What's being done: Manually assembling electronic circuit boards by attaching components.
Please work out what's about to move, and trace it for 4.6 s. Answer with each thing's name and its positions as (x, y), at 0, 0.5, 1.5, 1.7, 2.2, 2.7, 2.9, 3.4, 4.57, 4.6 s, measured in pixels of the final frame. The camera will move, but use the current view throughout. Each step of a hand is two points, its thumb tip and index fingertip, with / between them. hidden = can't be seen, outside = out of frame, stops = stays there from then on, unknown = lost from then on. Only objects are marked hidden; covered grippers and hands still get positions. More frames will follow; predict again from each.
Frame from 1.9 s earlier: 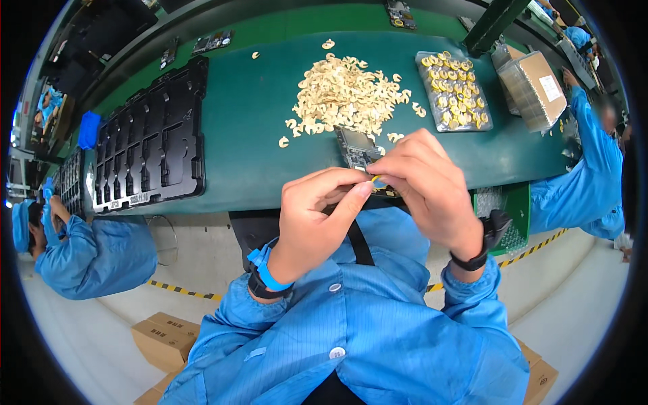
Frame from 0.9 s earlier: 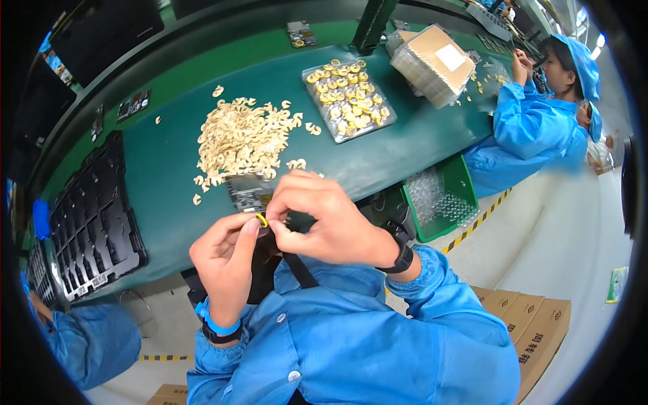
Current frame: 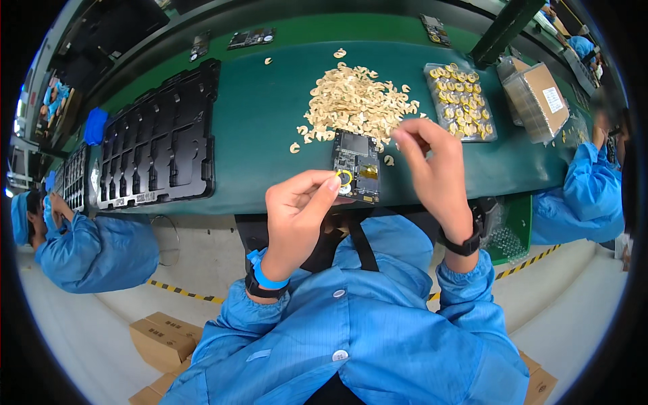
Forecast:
black circuit board: (356, 166) (351, 170) (344, 155) (347, 147) (344, 147) (342, 149) (341, 147) (355, 60) (416, 4) (416, 4)
black circuit board: (250, 38) (250, 38) (250, 38) (250, 38) (250, 38) (250, 38) (250, 38) (250, 38) (333, 11) (335, 14)
yellow-rimmed coin battery: (344, 178) (347, 186) (362, 186) (339, 188) (336, 187) (334, 190) (332, 186) (350, 100) (417, 27) (417, 27)
left hand: (335, 182)/(344, 178) (337, 182)/(351, 180) (326, 181)/(326, 149) (325, 180)/(330, 153) (330, 183)/(336, 159) (332, 189)/(334, 160) (331, 185)/(333, 158) (326, 123)/(322, 101) (328, 57)/(336, 52) (327, 58)/(336, 53)
right hand: (391, 148)/(395, 144) (370, 188)/(365, 179) (372, 185)/(372, 178) (355, 184)/(358, 181) (353, 185)/(359, 184) (352, 192)/(357, 190) (351, 190)/(354, 187) (381, 83)/(384, 89) (347, 40)/(353, 41) (348, 43)/(353, 43)

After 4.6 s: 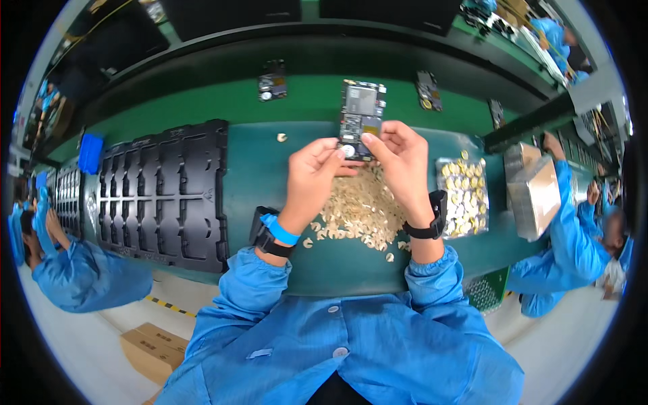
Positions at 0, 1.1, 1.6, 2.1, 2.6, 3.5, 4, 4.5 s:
black circuit board: (361, 119) (381, 208) (368, 232) (373, 231) (362, 236) (364, 243) (369, 239) (379, 245)
yellow-rimmed coin battery: hidden (426, 217) (362, 248) (358, 253) (358, 246) (353, 242) (362, 249) (351, 265)
left hand: (342, 151)/(350, 143) (352, 231)/(361, 224) (355, 251)/(356, 242) (352, 252)/(354, 247) (353, 254)/(355, 245) (350, 246)/(356, 245) (345, 255)/(349, 248) (340, 253)/(348, 235)
right hand: (365, 135)/(370, 133) (433, 216)/(429, 210) (370, 252)/(373, 244) (367, 260)/(369, 253) (362, 257)/(366, 253) (366, 251)/(365, 244) (371, 254)/(372, 246) (365, 266)/(367, 263)

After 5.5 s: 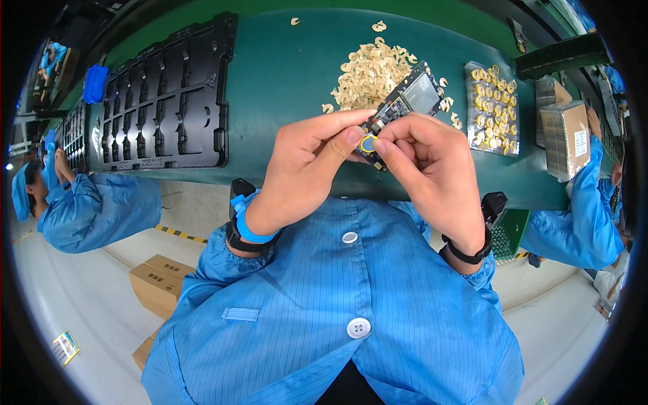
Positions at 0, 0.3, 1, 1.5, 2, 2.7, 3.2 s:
black circuit board: (406, 106) (405, 111) (402, 125) (405, 126) (399, 103) (409, 53) (483, 6)
yellow-rimmed coin battery: (369, 144) (369, 146) (361, 154) (363, 156) (363, 138) (387, 90) (480, 18)
left hand: (362, 131)/(374, 110) (362, 143)/(375, 110) (357, 145)/(371, 112) (358, 142)/(372, 106) (354, 130)/(361, 96) (361, 129)/(358, 92) (320, 140)/(327, 123)
right hand: (384, 146)/(391, 147) (386, 148)/(395, 151) (380, 153)/(391, 152) (383, 153)/(386, 142) (394, 146)/(390, 130) (408, 85)/(412, 93) outside

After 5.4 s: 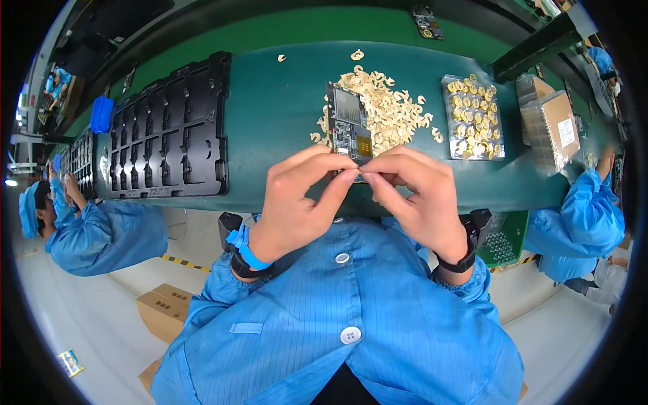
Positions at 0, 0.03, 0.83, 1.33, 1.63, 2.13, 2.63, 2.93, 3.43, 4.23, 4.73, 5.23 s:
black circuit board: (349, 126) (349, 127) (341, 134) (349, 138) (355, 141) (359, 140) (347, 139) (351, 147) (348, 142) (368, 141) (366, 137) (372, 136)
yellow-rimmed coin battery: (359, 174) (359, 176) (351, 172) (352, 180) (353, 182) (352, 172) (346, 158) (350, 164) (348, 167) (344, 172) (342, 172) (338, 168)
left hand: (351, 174)/(353, 167) (348, 174)/(351, 167) (342, 176)/(344, 169) (344, 182)/(347, 173) (343, 184)/(345, 175) (343, 181)/(348, 171) (339, 162)/(342, 161) (341, 168)/(348, 166) (340, 173)/(347, 174) (329, 167)/(339, 151) (332, 174)/(338, 150) (330, 167)/(335, 146)
right hand: (371, 178)/(369, 168) (371, 180)/(369, 170) (365, 178)/(365, 169) (370, 188)/(367, 178) (368, 190)/(367, 181) (364, 185)/(366, 178) (378, 152)/(378, 142) (368, 169)/(363, 156) (360, 173)/(361, 164) (355, 174)/(356, 174) (351, 174)/(356, 177) (350, 176)/(349, 167)

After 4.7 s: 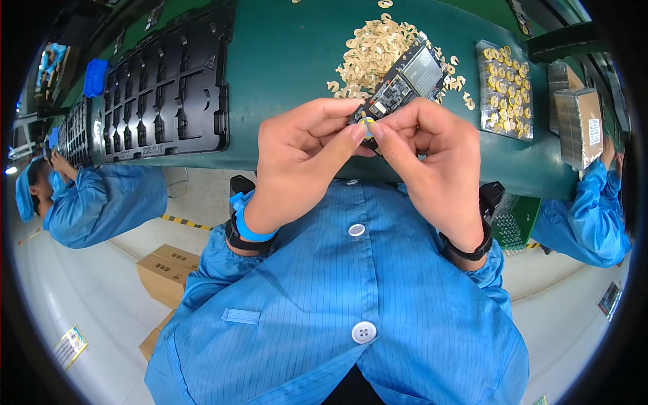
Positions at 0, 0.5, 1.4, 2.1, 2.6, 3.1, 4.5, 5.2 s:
black circuit board: (403, 88) (410, 88) (400, 82) outside (541, 16) stops
yellow-rimmed coin battery: (367, 128) (363, 122) (358, 110) outside outside stops
yellow-rimmed coin battery: hidden hidden hidden hidden hidden hidden (414, 117) (392, 115)
left hand: (356, 129)/(365, 101) (355, 120)/(361, 95) (348, 109)/(355, 84) (498, 378)/(533, 371) (452, 329)/(474, 313) (360, 157)/(352, 151) (409, 113)/(413, 114) (387, 116)/(395, 110)
right hand: (379, 131)/(384, 135) (378, 134)/(380, 122) (414, 125)/(410, 109) outside (519, 44)/(514, 32) (491, 74)/(495, 69) (431, 130)/(427, 123) (405, 125)/(408, 123)

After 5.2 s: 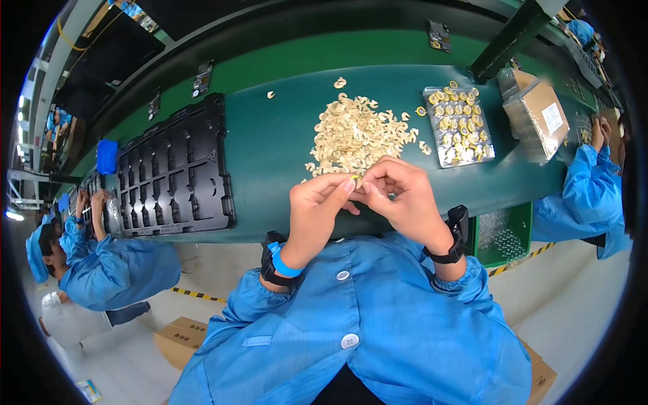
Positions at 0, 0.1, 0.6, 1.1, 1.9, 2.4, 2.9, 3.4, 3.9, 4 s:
black circuit board: (202, 78) (202, 78) (202, 78) (202, 78) (202, 78) (226, 63) (296, 105) (294, 156) (297, 167) (296, 168)
yellow-rimmed coin battery: (355, 181) (351, 179) (342, 173) (341, 170) (370, 154) (394, 160) (348, 136) (365, 145) (330, 179) (328, 180)
left hand: (351, 183)/(358, 176) (343, 179)/(352, 175) (334, 175)/(337, 166) (327, 179)/(329, 167) (256, 93)/(253, 87) (239, 75)/(224, 73) (303, 112)/(303, 105) (313, 171)/(324, 152) (314, 178)/(322, 161) (314, 179)/(322, 163)
right hand: (366, 186)/(369, 184) (367, 185)/(369, 184) (351, 171)/(346, 173) (347, 173)/(345, 164) (371, 155)/(372, 157) (394, 164)/(397, 162) (354, 141)/(353, 135) (365, 153)/(364, 147) (340, 180)/(345, 179) (338, 180)/(343, 181)

